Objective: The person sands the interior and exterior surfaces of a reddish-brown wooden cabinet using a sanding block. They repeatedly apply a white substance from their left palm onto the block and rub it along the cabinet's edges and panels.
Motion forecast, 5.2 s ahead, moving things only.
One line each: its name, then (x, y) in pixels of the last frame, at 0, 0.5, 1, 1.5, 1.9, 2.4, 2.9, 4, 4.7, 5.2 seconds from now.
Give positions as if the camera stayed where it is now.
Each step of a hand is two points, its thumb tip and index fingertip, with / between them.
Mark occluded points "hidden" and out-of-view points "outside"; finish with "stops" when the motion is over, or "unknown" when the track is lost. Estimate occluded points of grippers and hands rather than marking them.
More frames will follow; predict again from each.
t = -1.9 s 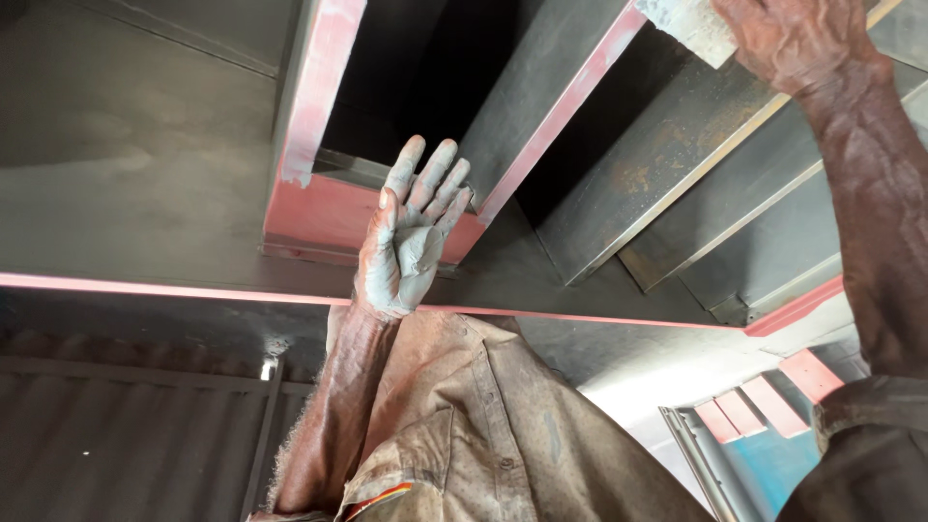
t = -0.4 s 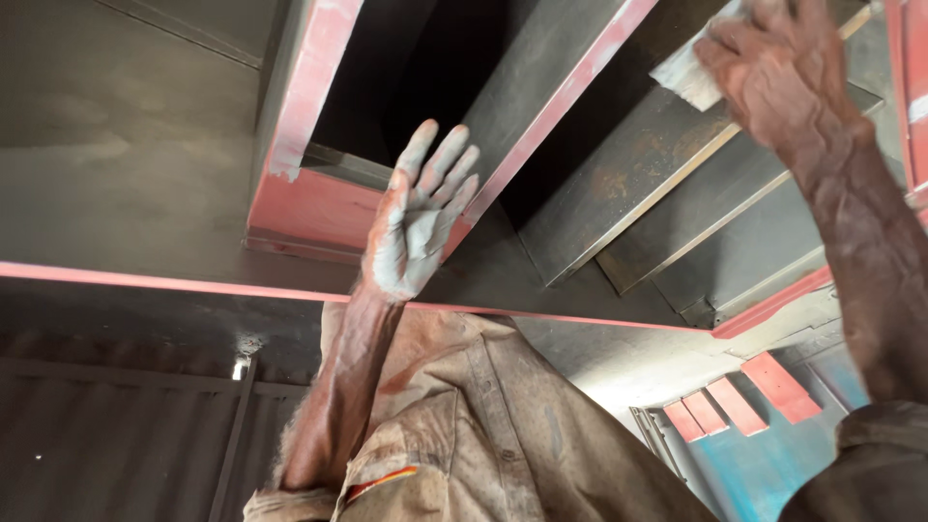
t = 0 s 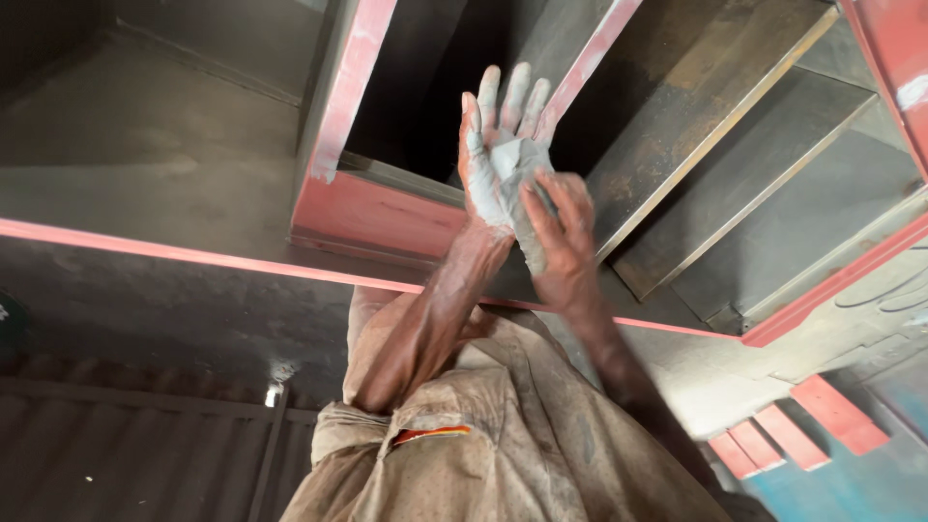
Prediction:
flat grey rectangular putty scraper (sanding block): (534, 218) (689, 35) (692, 35) (532, 244) (528, 223) (563, 149) (549, 182) (515, 258) (520, 178) (483, 221)
left hand: (460, 106)/(494, 69) (415, 137)/(457, 93) (406, 147)/(444, 109) (394, 77)/(459, 40) (334, 155)/(386, 113) (324, 172)/(376, 125) (335, 168)/(386, 120) (192, 220)/(327, 154) (253, 234)/(325, 182) (293, 200)/(360, 143)
right hand: (533, 224)/(533, 188) (690, 40)/outside (712, 55)/(699, 5) (541, 245)/(531, 214) (559, 228)/(524, 212) (588, 164)/(557, 139) unknown

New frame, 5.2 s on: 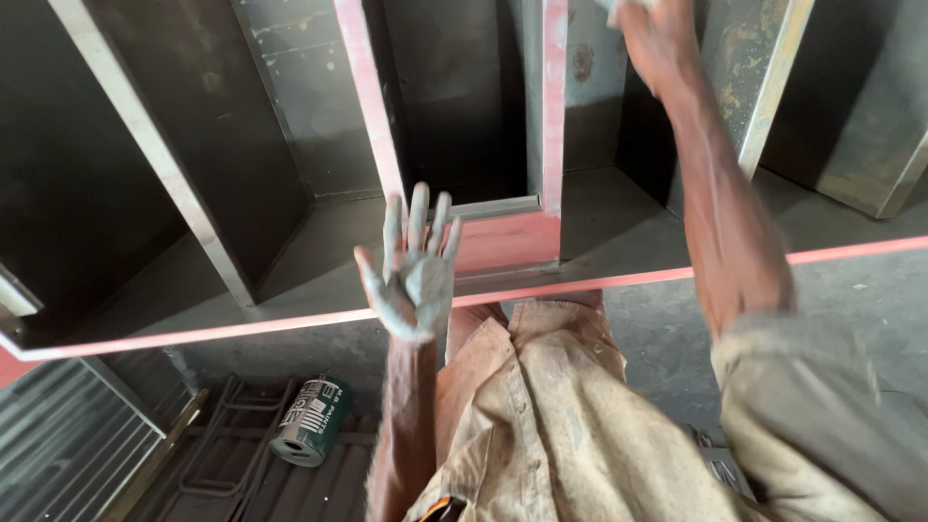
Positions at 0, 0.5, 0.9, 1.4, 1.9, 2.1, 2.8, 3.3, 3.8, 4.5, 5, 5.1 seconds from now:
flat grey rectangular putty scraper (sanding block): (562, 200) (540, 257) (434, 291) (352, 337) (272, 303) (312, 303) (398, 379) (539, 234) (550, 223) (555, 218) (541, 219) (539, 219)
left hand: (352, 249)/(395, 191) (301, 247)/(378, 181) (254, 299)/(344, 243) (247, 302)/(314, 209) (179, 218)/(264, 186) (121, 199)/(209, 150) (182, 167)/(254, 120) (201, 187)/(263, 166) (209, 180)/(271, 168) (223, 186)/(279, 174) (206, 195)/(266, 181) (199, 195)/(259, 180)

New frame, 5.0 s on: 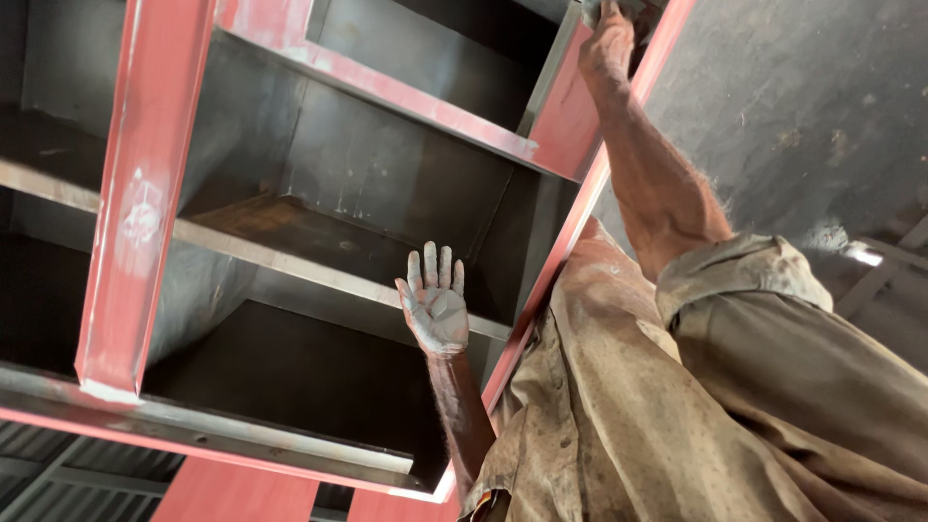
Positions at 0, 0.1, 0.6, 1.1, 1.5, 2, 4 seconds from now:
flat grey rectangular putty scraper (sanding block): (585, 24) (584, 27) (548, 110) (529, 146) (490, 162) (475, 330) (600, 43)
left hand: (395, 285)/(414, 250) (392, 290)/(411, 255) (374, 335)/(392, 290) (370, 352)/(386, 302) (370, 307)/(377, 260) (354, 275)/(386, 212) (390, 312)/(404, 275)

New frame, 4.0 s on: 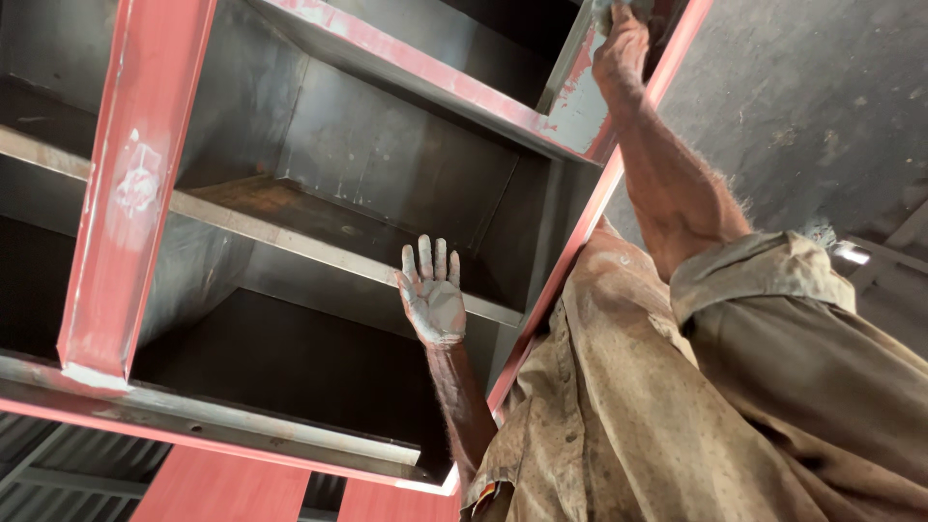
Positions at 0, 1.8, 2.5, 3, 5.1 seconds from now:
flat grey rectangular putty scraper (sanding block): (605, 15) hidden (476, 188) (481, 287) hidden
left hand: (394, 277)/(407, 243) (393, 326)/(407, 287) (388, 265)/(404, 230) (355, 283)/(371, 224) (428, 284)/(429, 239)

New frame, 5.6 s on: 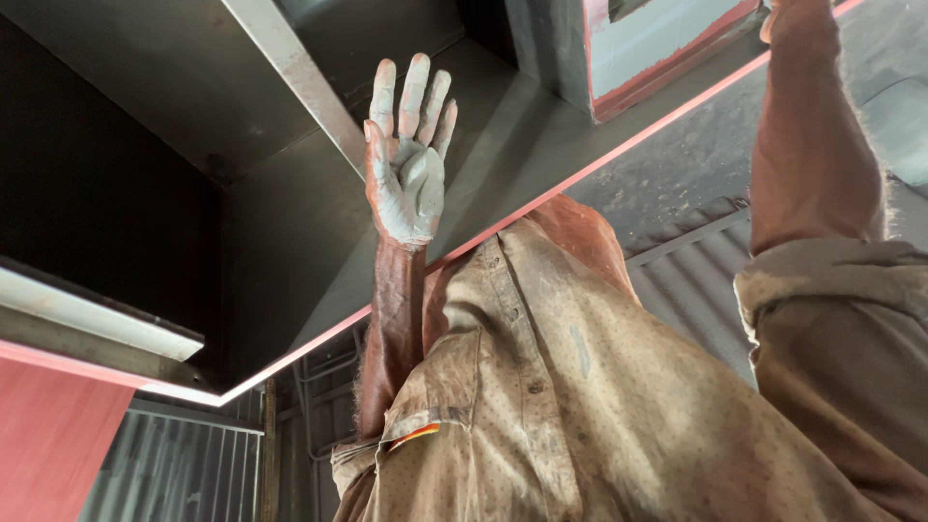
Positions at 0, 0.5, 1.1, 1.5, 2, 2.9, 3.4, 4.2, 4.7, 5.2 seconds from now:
flat grey rectangular putty scraper (sanding block): hidden hidden (741, 1) outside outside (515, 121) outside outside outside outside
left hand: (364, 128)/(386, 71) (365, 119)/(390, 59) (386, 92)/(420, 34) (377, 75)/(413, 14) (390, 34)/outside outside outside outside (344, 17)/outside (303, 43)/outside

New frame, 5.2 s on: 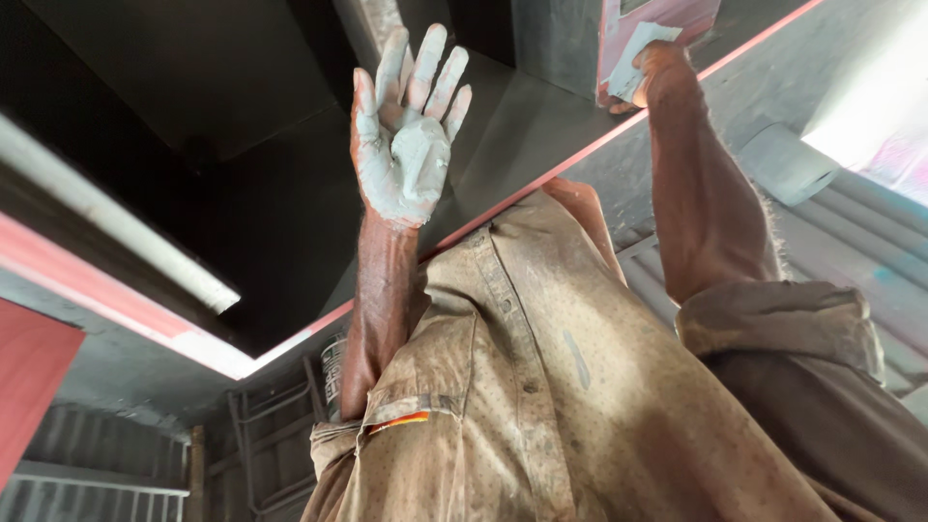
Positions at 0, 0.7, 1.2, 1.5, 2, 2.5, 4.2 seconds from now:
flat grey rectangular putty scraper (sanding block): (641, 62) (599, 130) (493, 153) (462, 104) (501, 258) (522, 246) (524, 33)
left hand: (353, 78)/(404, 28) (361, 113)/(407, 69) (206, 108)/outside (270, 195)/(341, 60) (408, 280)/(357, 163) (362, 306)/(356, 203) (534, 332)/(504, 263)
right hand: (634, 47)/(633, 45) (588, 165)/(596, 128) (499, 183)/(479, 147) (473, 148)/(454, 119) (523, 266)/(486, 250) (538, 256)/(535, 257) outside/(538, 3)

